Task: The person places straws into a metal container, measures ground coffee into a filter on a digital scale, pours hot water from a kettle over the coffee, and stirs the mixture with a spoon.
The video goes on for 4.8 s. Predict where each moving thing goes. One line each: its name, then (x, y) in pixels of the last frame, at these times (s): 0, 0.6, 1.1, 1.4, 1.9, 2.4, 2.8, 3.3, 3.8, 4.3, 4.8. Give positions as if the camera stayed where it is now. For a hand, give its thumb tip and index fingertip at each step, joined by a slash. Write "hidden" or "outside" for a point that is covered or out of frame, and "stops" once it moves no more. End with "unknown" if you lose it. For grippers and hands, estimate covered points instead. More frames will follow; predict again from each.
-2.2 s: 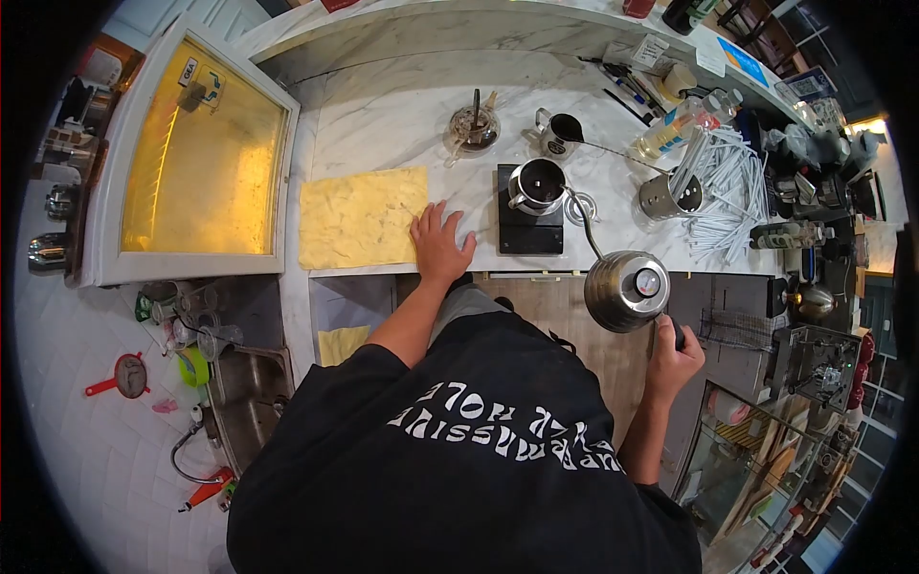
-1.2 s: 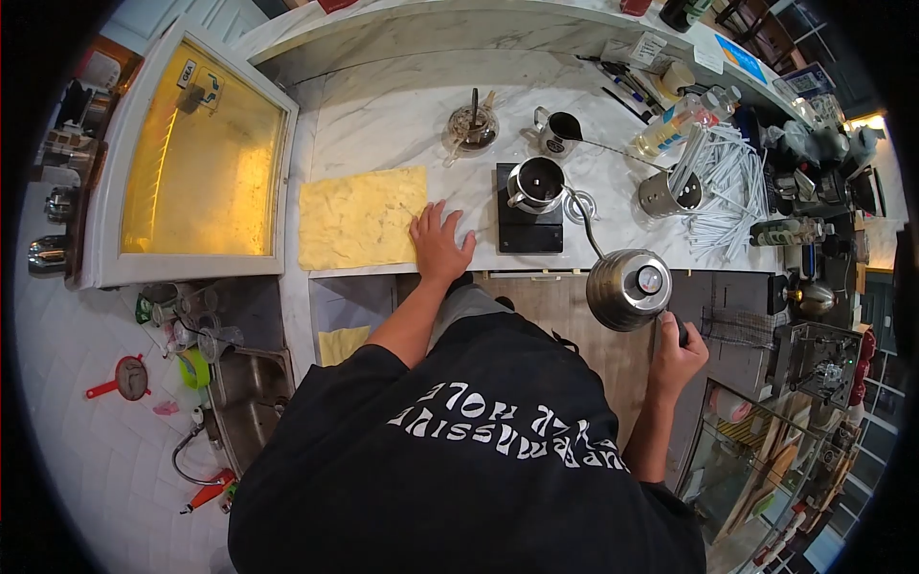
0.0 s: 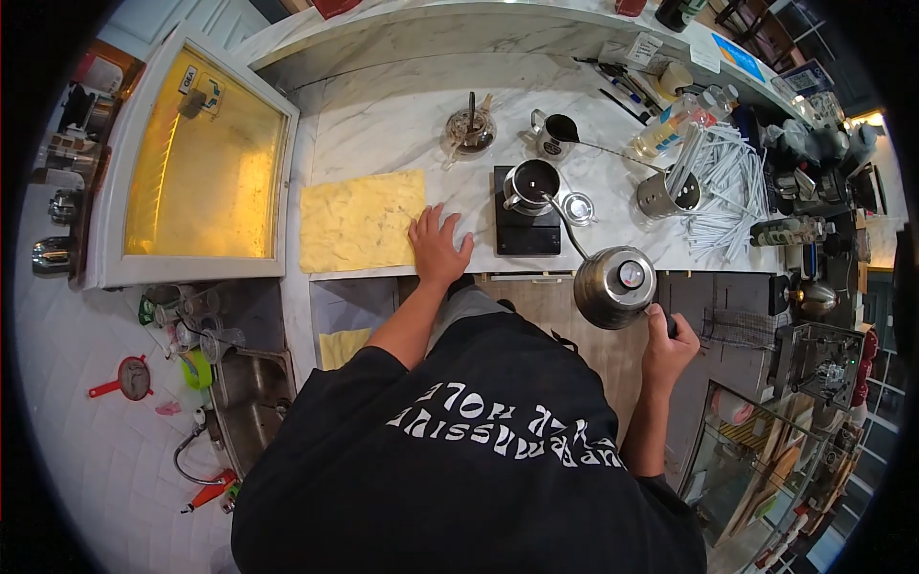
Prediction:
steel gooseneck kettle: (615, 287) (625, 288) (613, 280) (617, 289) (614, 282) (607, 288) (617, 283) (603, 283) (569, 290) (427, 263) (365, 224)
left hand: (467, 237)/(457, 215) (467, 237)/(457, 216) (467, 237)/(457, 216) (467, 237)/(456, 216) (467, 236)/(457, 217) (466, 237)/(458, 216) (467, 236)/(457, 216) (470, 244)/(464, 224) (433, 301)/(425, 287) (366, 308)/(361, 302) (322, 311)/(319, 305)
right hand: (655, 305)/(660, 334) (664, 304)/(665, 333) (653, 297)/(655, 327) (656, 305)/(656, 334) (653, 298)/(653, 325) (646, 303)/(654, 333) (657, 297)/(656, 325) (652, 300)/(652, 331) (617, 316)/(615, 338) (474, 273)/(481, 298) (386, 228)/(398, 249)

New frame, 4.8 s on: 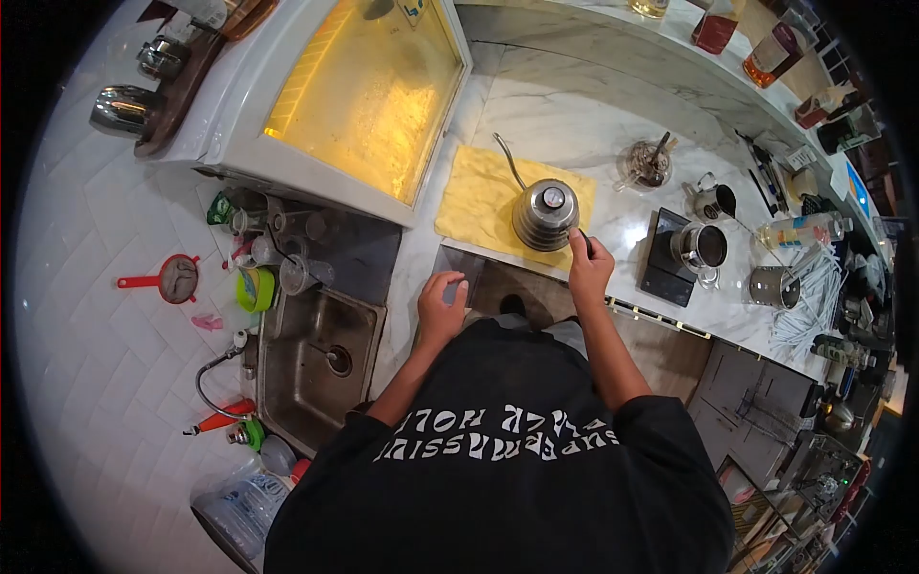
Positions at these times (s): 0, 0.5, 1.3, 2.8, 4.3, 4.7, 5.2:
long metal bar spoon: (752, 235) (752, 235) (751, 234) (754, 296) (754, 301) (755, 306) (747, 304)
left hand: (461, 284)/(459, 277) (495, 277)/(493, 268) (680, 262)/(678, 240) (686, 261)/(683, 252) stops
right hand: (573, 230)/(573, 255) (585, 246)/(591, 243) (768, 239)/(762, 227) (778, 304)/(769, 302) (776, 311)/(767, 308) stops

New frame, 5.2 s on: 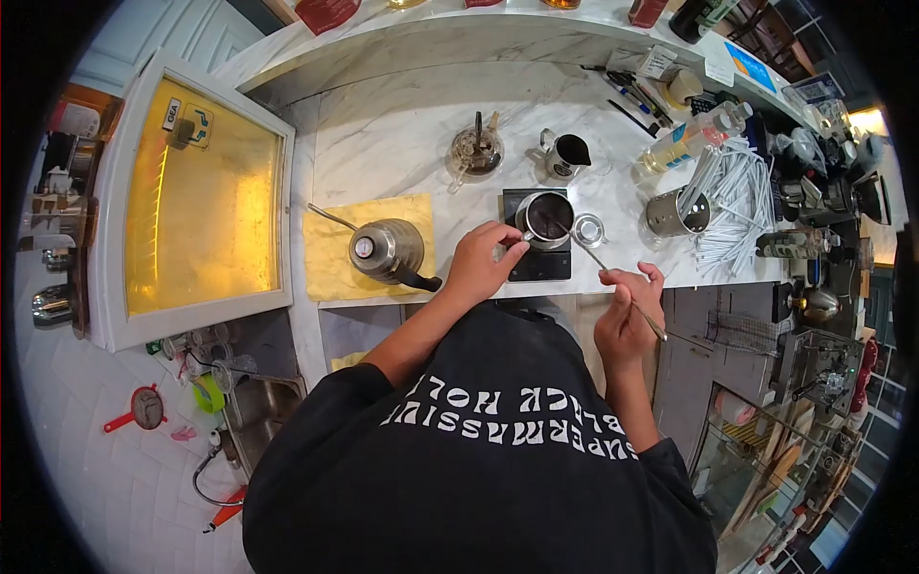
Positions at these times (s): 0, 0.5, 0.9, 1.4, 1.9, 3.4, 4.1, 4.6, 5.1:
long metal bar spoon: (605, 268) (617, 269) (610, 274) (615, 267) (617, 276) (610, 267) (615, 268) (620, 266) (676, 243)
left hand: (524, 248)/(518, 238) (522, 248)/(517, 237) (524, 247)/(518, 238) (525, 249)/(518, 239) (528, 247)/(519, 238) (526, 247)/(519, 239) (524, 247)/(519, 238) (525, 246)/(519, 238) (511, 245)/(501, 230)
right hand: (623, 280)/(611, 276) (636, 280)/(624, 276) (629, 285)/(617, 278) (633, 278)/(620, 273) (634, 284)/(624, 280) (625, 277)/(614, 273) (632, 279)/(621, 274) (637, 273)/(626, 272) (732, 263)/(706, 249)

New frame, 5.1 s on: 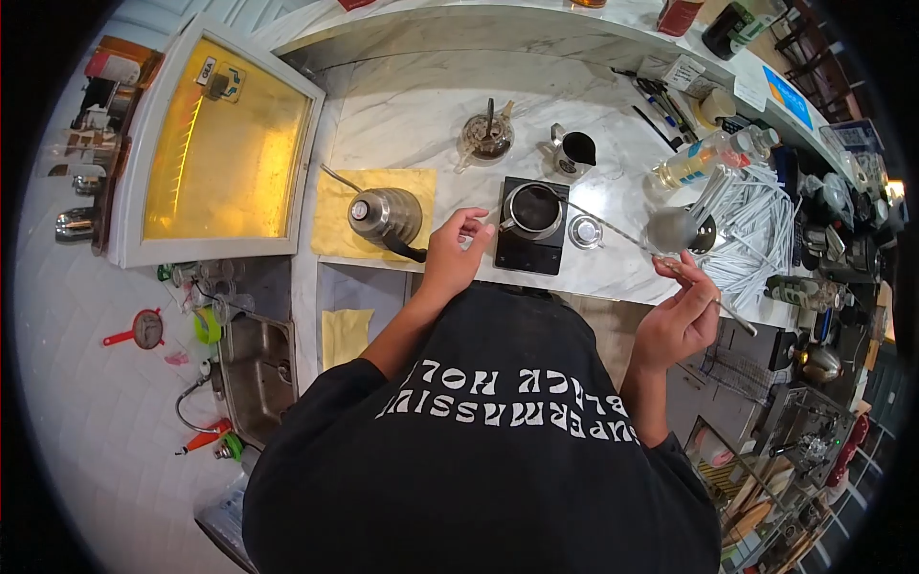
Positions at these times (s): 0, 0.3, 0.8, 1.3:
long metal bar spoon: (653, 254) (673, 199) (624, 181) (627, 190)
left hand: (491, 229)/(485, 213) (482, 237)/(475, 223) (490, 259)/(482, 245) (508, 270)/(500, 258)
right hand: (706, 285)/(680, 265) (712, 220)/(694, 208) (631, 185)/(624, 177) (580, 249)/(594, 218)

